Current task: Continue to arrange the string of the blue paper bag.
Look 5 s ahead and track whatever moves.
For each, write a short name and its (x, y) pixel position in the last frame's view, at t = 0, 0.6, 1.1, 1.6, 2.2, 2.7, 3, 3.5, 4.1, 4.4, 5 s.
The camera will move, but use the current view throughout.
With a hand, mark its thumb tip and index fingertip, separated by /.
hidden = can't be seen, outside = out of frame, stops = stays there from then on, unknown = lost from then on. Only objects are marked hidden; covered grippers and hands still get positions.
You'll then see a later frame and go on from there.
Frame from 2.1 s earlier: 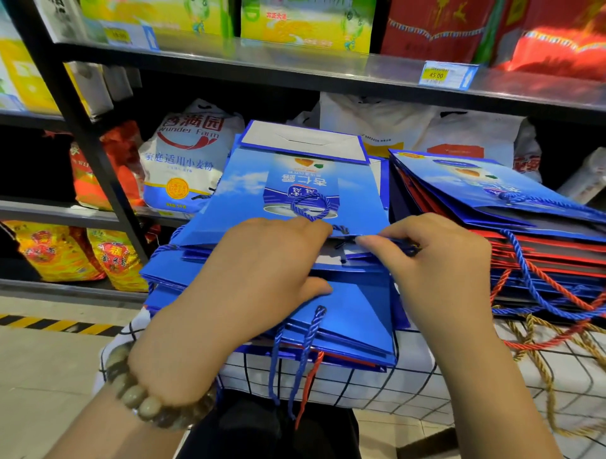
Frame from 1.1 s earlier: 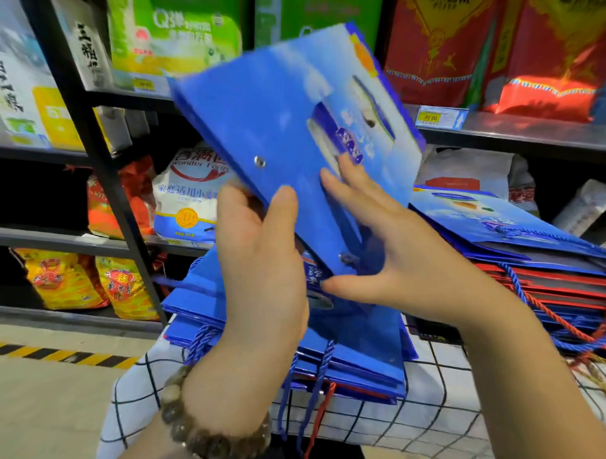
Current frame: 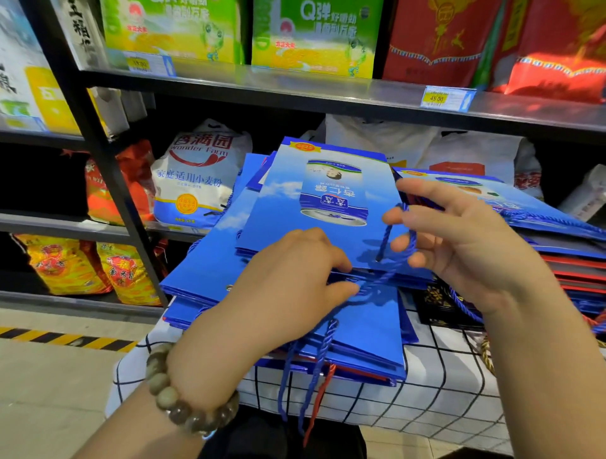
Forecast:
blue paper gift bag with rope handles: (329, 203) (317, 201) (317, 199) (322, 200) (326, 204) (331, 205) (336, 202) (344, 206) (350, 211) (344, 212) (443, 83)
left hand: (360, 278)/(353, 266) (285, 176)/(279, 196) (304, 224)/(300, 209) (285, 233)/(283, 237) (312, 222)/(309, 228) (311, 241)/(326, 250) (324, 256)/(324, 265) (318, 241)/(327, 227) (286, 226)/(275, 214) (282, 221)/(268, 194) (315, 102)/(313, 93)
right hand: (395, 218)/(392, 184) (336, 222)/(334, 225) (301, 238)/(301, 239) (301, 267)/(298, 242) (322, 229)/(320, 233) (321, 235)/(319, 249) (325, 235)/(323, 250) (325, 247)/(320, 255) (359, 227)/(358, 235) (374, 234)/(392, 216) (473, 99)/(487, 98)

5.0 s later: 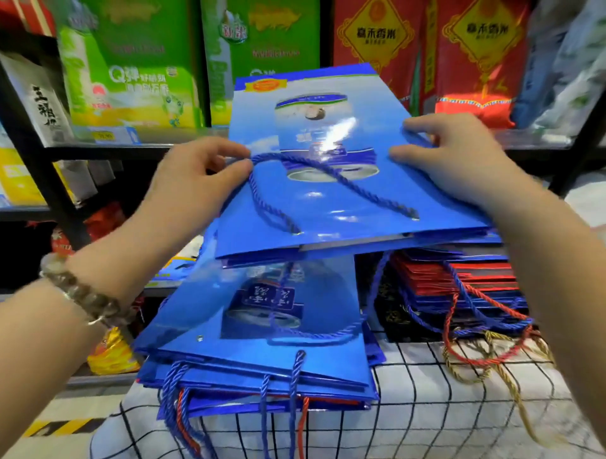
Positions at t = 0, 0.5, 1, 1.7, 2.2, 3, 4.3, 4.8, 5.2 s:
blue paper gift bag with rope handles: (331, 156) (440, 211) (440, 221) (423, 233) (425, 222) stops
blue paper gift bag with rope handles: (275, 293) (275, 293) (275, 293) (275, 293) (275, 293) (264, 265) (255, 274) (259, 277) (260, 277)
left hand: (259, 163)/(256, 156) (405, 213)/(389, 226) (459, 233)/(439, 252) (455, 244)/(446, 243) (302, 255)/(300, 237) (307, 331)/(306, 327) (210, 291)/(212, 286) (228, 298)/(226, 282) (231, 300)/(230, 284)
right hand: (386, 146)/(400, 143) (486, 215)/(494, 218) (450, 229)/(455, 231) (437, 250)/(447, 253) (347, 239)/(335, 224) (295, 299)/(291, 290) (224, 342)/(243, 320) (250, 344)/(246, 316) (249, 336)/(250, 317)

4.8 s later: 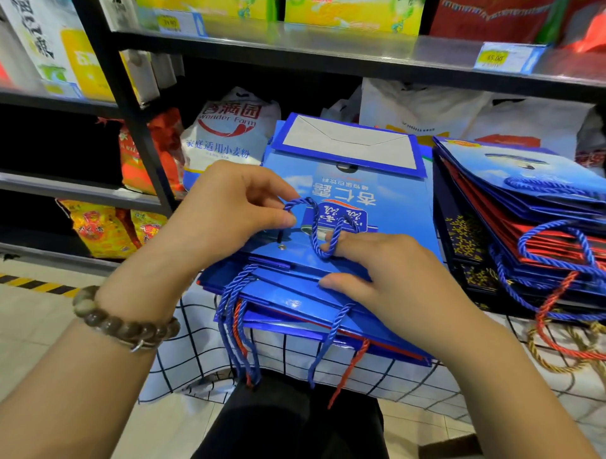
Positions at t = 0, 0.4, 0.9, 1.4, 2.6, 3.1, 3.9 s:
blue paper gift bag with rope handles: (336, 203) (338, 203) (341, 196) (340, 198) (348, 204) (346, 205) (404, 64)
left hand: (295, 221)/(298, 201) (299, 223)/(302, 204) (302, 229)/(325, 214) (310, 240)/(310, 246) (318, 249)/(337, 231) (292, 194)/(299, 187) (370, 186)/(399, 159)
right hand: (314, 273)/(310, 244) (316, 266)/(315, 246) (353, 209)/(357, 226) (350, 219)/(351, 240) (347, 250)/(345, 257) (355, 259)/(352, 268) (428, 120)/(416, 158)

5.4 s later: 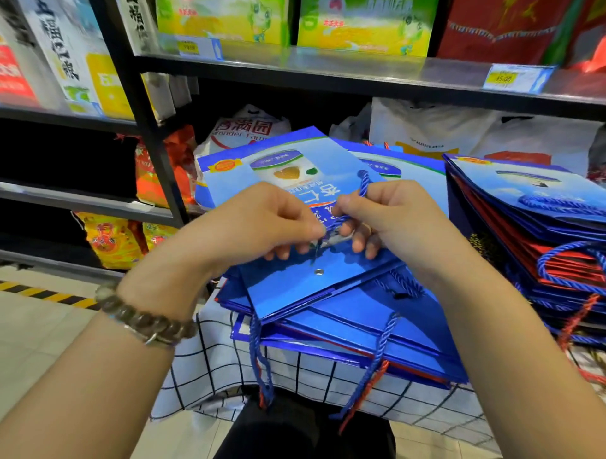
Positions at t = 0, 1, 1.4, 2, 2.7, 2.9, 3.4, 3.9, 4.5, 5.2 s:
blue paper gift bag with rope handles: (308, 203) (315, 207) (316, 205) (317, 206) (322, 204) (324, 203) (328, 203) (353, 147) (412, 90) (581, 9)
left hand: (327, 228)/(322, 245) (322, 249)/(324, 250) (336, 249)/(349, 233) (333, 257)/(364, 225) (324, 247)/(334, 221) (315, 247)/(330, 224) (287, 241)/(316, 222) (267, 157)/(301, 120) (288, 23)/outside outside
right hand: (334, 199)/(338, 219) (344, 286)/(337, 261) (348, 251)/(345, 253) (332, 272)/(333, 290) (326, 304)/(347, 305) (324, 312)/(350, 296) (341, 265)/(339, 255) (429, 178)/(480, 118) (441, 91)/(445, 94) outside

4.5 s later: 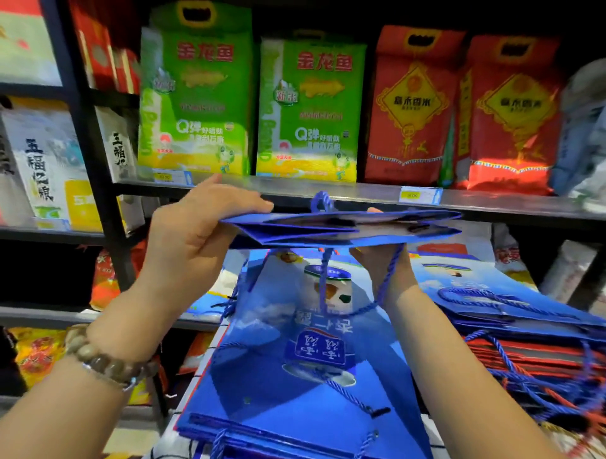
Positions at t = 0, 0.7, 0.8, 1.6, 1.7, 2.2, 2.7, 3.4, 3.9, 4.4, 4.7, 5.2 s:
blue paper gift bag with rope handles: (336, 225) (431, 179) (455, 190) (489, 291) (489, 294) (485, 296) (478, 306) (466, 293) stops
blue twisted cord with black tips: (298, 369) (298, 369) (298, 369) (298, 369) (298, 369) (298, 369) (298, 369) (298, 369) (296, 351) (288, 360) stops
left hand: (241, 205)/(260, 192) (363, 170)/(342, 91) (382, 181)/(371, 137) (438, 274)/(416, 262) (440, 271)/(415, 258) (505, 323)/(471, 296) (499, 337)/(466, 312) (343, 333)/(342, 338) (269, 364)/(277, 357) (325, 424)/(335, 402) (360, 451)/(344, 419) (297, 332)/(292, 345)
right hand: (361, 218)/(362, 223) (492, 127)/(492, 129) (504, 158)/(503, 154) (518, 285)/(549, 288) (524, 289)/(555, 294) (486, 305)/(489, 299) (492, 327)/(484, 307) (351, 393)/(351, 371) (341, 356)/(345, 354) (355, 439)/(360, 438) (353, 388)/(363, 402) (339, 376)/(344, 386)

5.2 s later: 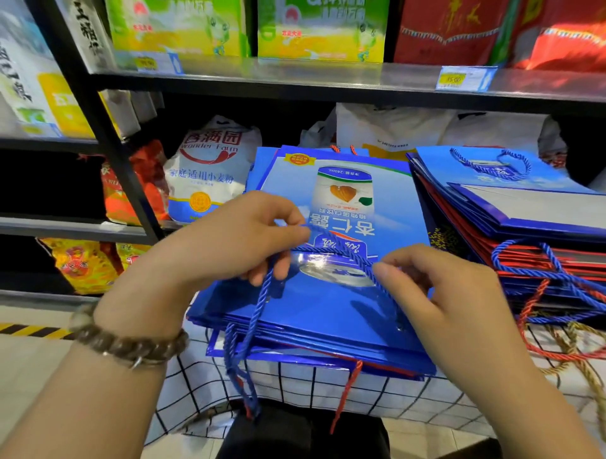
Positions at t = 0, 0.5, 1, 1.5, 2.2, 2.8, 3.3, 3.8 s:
left hand: (310, 228)/(304, 241) (298, 218)/(300, 250) (274, 279)/(270, 293) (277, 281)/(274, 292) (286, 283)/(274, 302) (280, 295)/(289, 268) (282, 281)/(302, 290) (300, 299)/(313, 300)
right hand: (359, 269)/(363, 281) (291, 237)/(307, 263) (272, 280)/(281, 274) (290, 328)/(298, 311) (294, 310)/(302, 314) (302, 277)/(316, 304) (296, 271)/(315, 295) (301, 266)/(325, 290)

